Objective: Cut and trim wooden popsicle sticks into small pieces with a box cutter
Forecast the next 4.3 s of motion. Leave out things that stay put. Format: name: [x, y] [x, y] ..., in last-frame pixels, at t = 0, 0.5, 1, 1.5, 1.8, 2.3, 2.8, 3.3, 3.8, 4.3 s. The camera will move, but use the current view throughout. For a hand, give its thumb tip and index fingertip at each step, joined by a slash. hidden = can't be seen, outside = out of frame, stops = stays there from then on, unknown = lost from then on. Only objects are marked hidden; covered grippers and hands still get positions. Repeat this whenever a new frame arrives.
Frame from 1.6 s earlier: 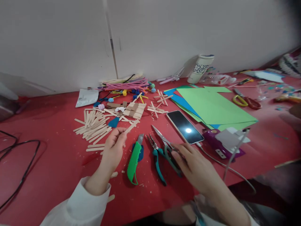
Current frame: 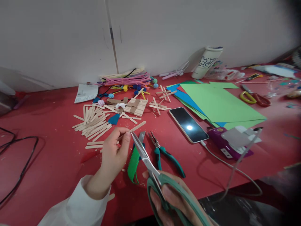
gray-green handled scissors: [155, 176] [156, 175] [160, 173] [157, 175] [158, 174] [160, 171] [160, 170] [159, 171] [160, 173] [160, 175]
left hand: [128, 133]/[130, 136] [128, 134]/[130, 138] [131, 136]/[133, 141] [130, 135]/[132, 141] [129, 135]/[131, 139] [128, 134]/[130, 138] [129, 134]/[131, 137] [130, 133]/[130, 139] [128, 134]/[130, 139] [131, 136]/[133, 142]
right hand: [164, 187]/[142, 179] [161, 184]/[149, 188] [163, 180]/[148, 173] [151, 186]/[144, 174] [153, 184]/[144, 172] [157, 176]/[153, 169] [159, 177]/[153, 170] [157, 178]/[153, 170] [163, 177]/[150, 175] [157, 182]/[151, 178]

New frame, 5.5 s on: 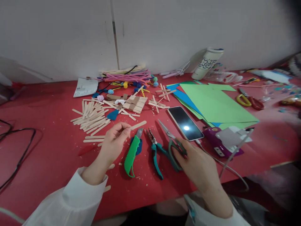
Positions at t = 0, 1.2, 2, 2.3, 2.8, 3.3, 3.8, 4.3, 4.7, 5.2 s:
wooden popsicle stick: [132, 128] [138, 142] [147, 138] [148, 139] [147, 137] [149, 139] [145, 136] stops
gray-green handled scissors: [172, 141] [171, 134] stops
left hand: [130, 129]/[130, 132] [135, 143]/[135, 149] [144, 143]/[148, 142] [146, 144]/[151, 145] [144, 141]/[148, 140] [145, 144]/[151, 142] [142, 140]/[146, 139] [144, 140]/[149, 140] [146, 144]/[151, 144] [144, 142]/[149, 142]
right hand: [176, 147]/[176, 140] [149, 145]/[142, 141] [151, 139]/[149, 141] [153, 139]/[150, 143] [152, 140]/[149, 141] [152, 140]/[150, 143] [154, 139]/[154, 144] [152, 140]/[149, 139] [152, 139]/[149, 141] [153, 141]/[152, 146]

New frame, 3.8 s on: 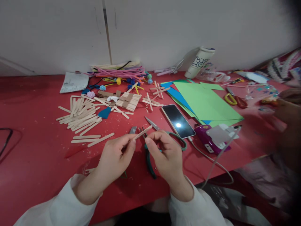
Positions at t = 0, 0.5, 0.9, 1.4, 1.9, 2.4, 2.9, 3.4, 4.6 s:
wooden popsicle stick: [138, 136] [141, 136] [141, 139] [140, 137] [139, 141] [124, 128] [126, 126] [129, 130] [119, 122]
teal needle-nose pliers: [148, 147] [148, 147] [148, 147] [148, 147] [148, 147] [149, 146] [159, 157] [147, 164] [151, 146]
left hand: [135, 140]/[139, 139] [137, 140]/[142, 140] [139, 145]/[144, 144] [137, 142]/[142, 141] [139, 141]/[133, 150] [121, 129]/[125, 135] [125, 129]/[124, 132] [127, 133]/[129, 136] [116, 126]/[116, 131]
right hand: [148, 139]/[147, 145] [145, 140]/[142, 139] [145, 139]/[142, 141] [146, 141]/[145, 146] [146, 139]/[145, 146] [157, 153]/[155, 144] [162, 158]/[154, 152] [169, 177]/[141, 161] [146, 156]/[149, 142]

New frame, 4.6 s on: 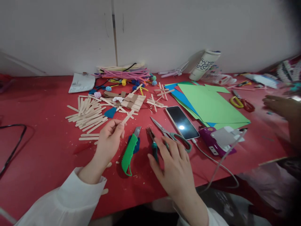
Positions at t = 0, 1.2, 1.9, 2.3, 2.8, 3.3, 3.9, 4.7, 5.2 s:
wooden popsicle stick: [125, 121] [131, 142] [128, 135] [129, 146] [125, 146] [126, 144] [125, 145] [125, 146] [127, 147]
green box cutter: [130, 152] [158, 147] [139, 152] [142, 155] stops
left hand: [122, 124]/[122, 129] [126, 144]/[127, 148] [133, 137]/[126, 145] [129, 137]/[127, 139] [126, 135]/[124, 140] [126, 134]/[124, 139] [125, 134]/[123, 138] [124, 134]/[123, 138] [130, 145]/[127, 144]
right hand: [150, 155]/[153, 141] [174, 158]/[166, 146] [148, 169]/[142, 159] [171, 138]/[174, 128] [172, 117]/[184, 112] [169, 118]/[185, 113] stops

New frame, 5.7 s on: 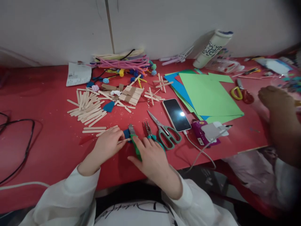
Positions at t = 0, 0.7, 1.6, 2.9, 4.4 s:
wooden popsicle stick: [122, 141] [128, 144] [128, 152] [129, 150] [130, 150]
green box cutter: [136, 143] [147, 157] [153, 154] [157, 159] [145, 175]
blue squarish scrap: [127, 134] [127, 134] [132, 133] stops
left hand: [125, 139]/[122, 141] [128, 161]/[127, 146] [124, 161]/[125, 154] [134, 178]/[129, 153] [132, 171]/[131, 155]
right hand: [133, 152]/[135, 135] [153, 164]/[142, 152] [155, 159]/[147, 149] [138, 149]/[134, 144] [131, 155]/[126, 150]

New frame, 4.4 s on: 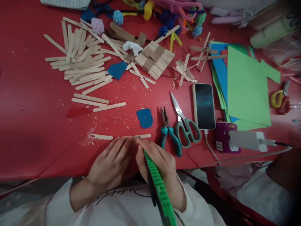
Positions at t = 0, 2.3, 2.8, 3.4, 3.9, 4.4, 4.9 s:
green box cutter: [156, 179] [151, 157] [150, 150] [150, 148] [151, 148] stops
right hand: [141, 149]/[135, 142] [145, 211]/[156, 203] [182, 210]/[172, 200] [185, 202]/[174, 198] [185, 202]/[175, 195] [183, 198]/[172, 197] [182, 199]/[173, 198]

